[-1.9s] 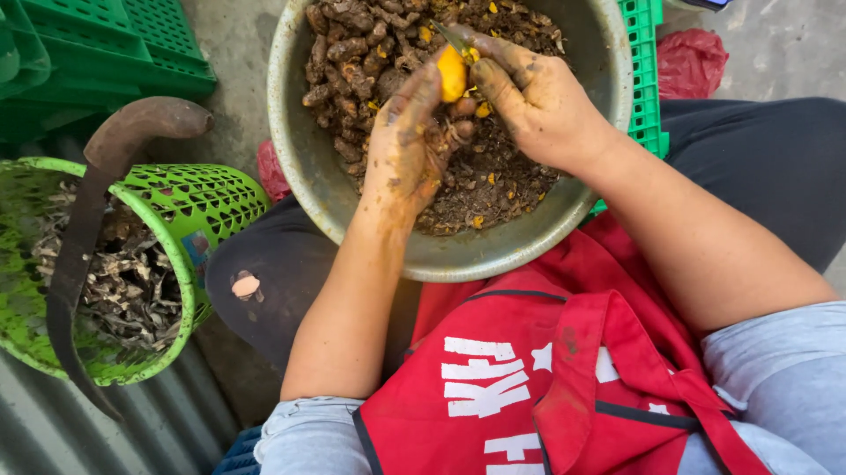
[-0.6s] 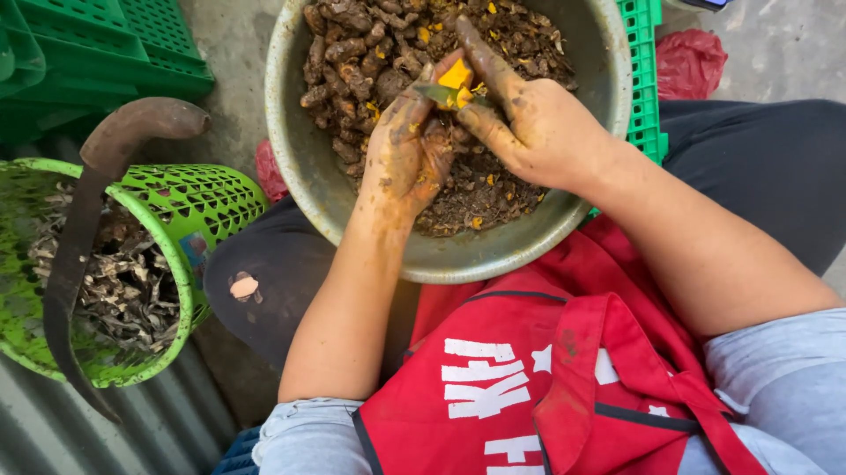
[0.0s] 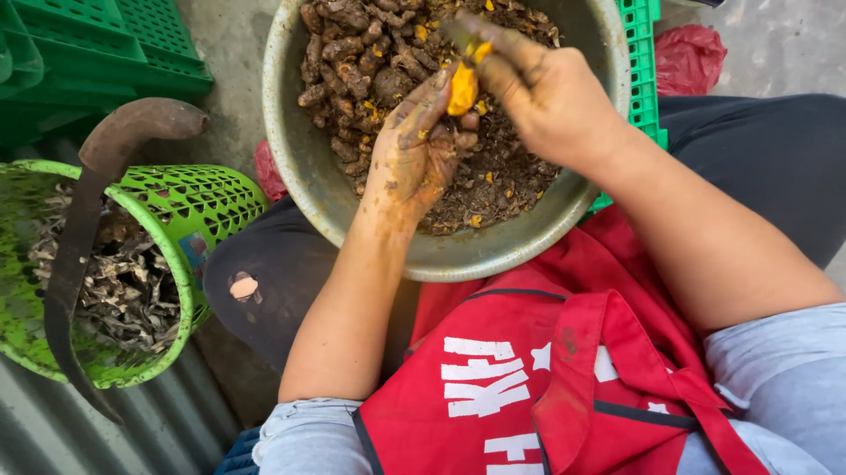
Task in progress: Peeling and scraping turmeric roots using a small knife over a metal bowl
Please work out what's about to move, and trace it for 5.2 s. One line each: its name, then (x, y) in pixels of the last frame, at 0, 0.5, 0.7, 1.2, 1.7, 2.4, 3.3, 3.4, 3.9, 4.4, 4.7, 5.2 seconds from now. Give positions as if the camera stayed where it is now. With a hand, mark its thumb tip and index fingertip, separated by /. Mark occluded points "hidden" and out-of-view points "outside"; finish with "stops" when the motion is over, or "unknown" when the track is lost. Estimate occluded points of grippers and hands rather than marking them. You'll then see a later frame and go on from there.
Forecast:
partly peeled turmeric root: (463, 90) (448, 77) (426, 60) (440, 70) (436, 73) (440, 64) (443, 75) (443, 78) (446, 78) (448, 66) (441, 75) (430, 60)
small wooden-handled knife: (476, 53) (474, 61) (464, 84) (451, 108) (452, 100) (451, 90) (453, 88) (451, 85) (496, 115) (454, 83) (458, 70) (445, 91)
left hand: (447, 91)/(459, 71) (459, 94)/(432, 52) (420, 67)/(424, 27) (432, 78)/(443, 35) (423, 88)/(440, 37) (432, 77)/(443, 39) (441, 79)/(439, 37) (442, 82)/(439, 40) (440, 76)/(433, 57) (447, 86)/(443, 40) (446, 92)/(431, 58) (430, 75)/(429, 28)
right hand: (484, 65)/(467, 19) (487, 77)/(459, 24) (478, 96)/(456, 37) (466, 119)/(452, 44) (463, 115)/(447, 53) (462, 104)/(454, 37) (465, 101)/(447, 39) (462, 100)/(445, 43) (475, 58)/(466, 104) (464, 98)/(456, 31) (466, 87)/(449, 43) (457, 107)/(450, 38)

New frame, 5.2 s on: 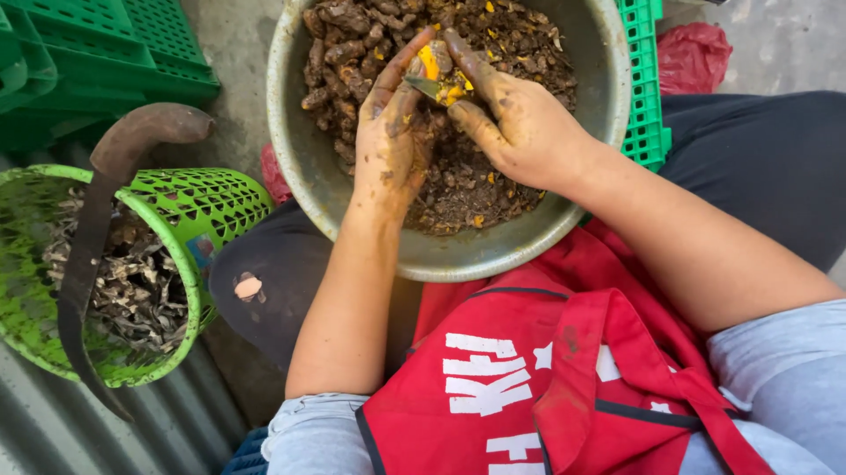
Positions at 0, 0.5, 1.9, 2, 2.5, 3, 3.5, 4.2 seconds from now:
partly peeled turmeric root: (430, 63) (445, 70) (447, 77) (445, 80) (449, 78) (451, 84) (445, 74) (443, 71)
small wooden-handled knife: (444, 94) (450, 90) (450, 92) (450, 91) (465, 60) (468, 61) (457, 77) (459, 87)
left hand: (429, 78)/(428, 32) (442, 84)/(442, 47) (440, 88)/(445, 55) (441, 90)/(444, 57) (439, 84)/(440, 51) (450, 98)/(446, 58) (448, 89)/(443, 50) (429, 78)/(443, 46)
right hand: (457, 109)/(449, 41) (456, 106)/(455, 38) (460, 102)/(446, 60) (456, 106)/(444, 45) (470, 75)/(492, 97) (471, 77)/(478, 104) (464, 89)/(447, 43) (462, 97)/(449, 32)

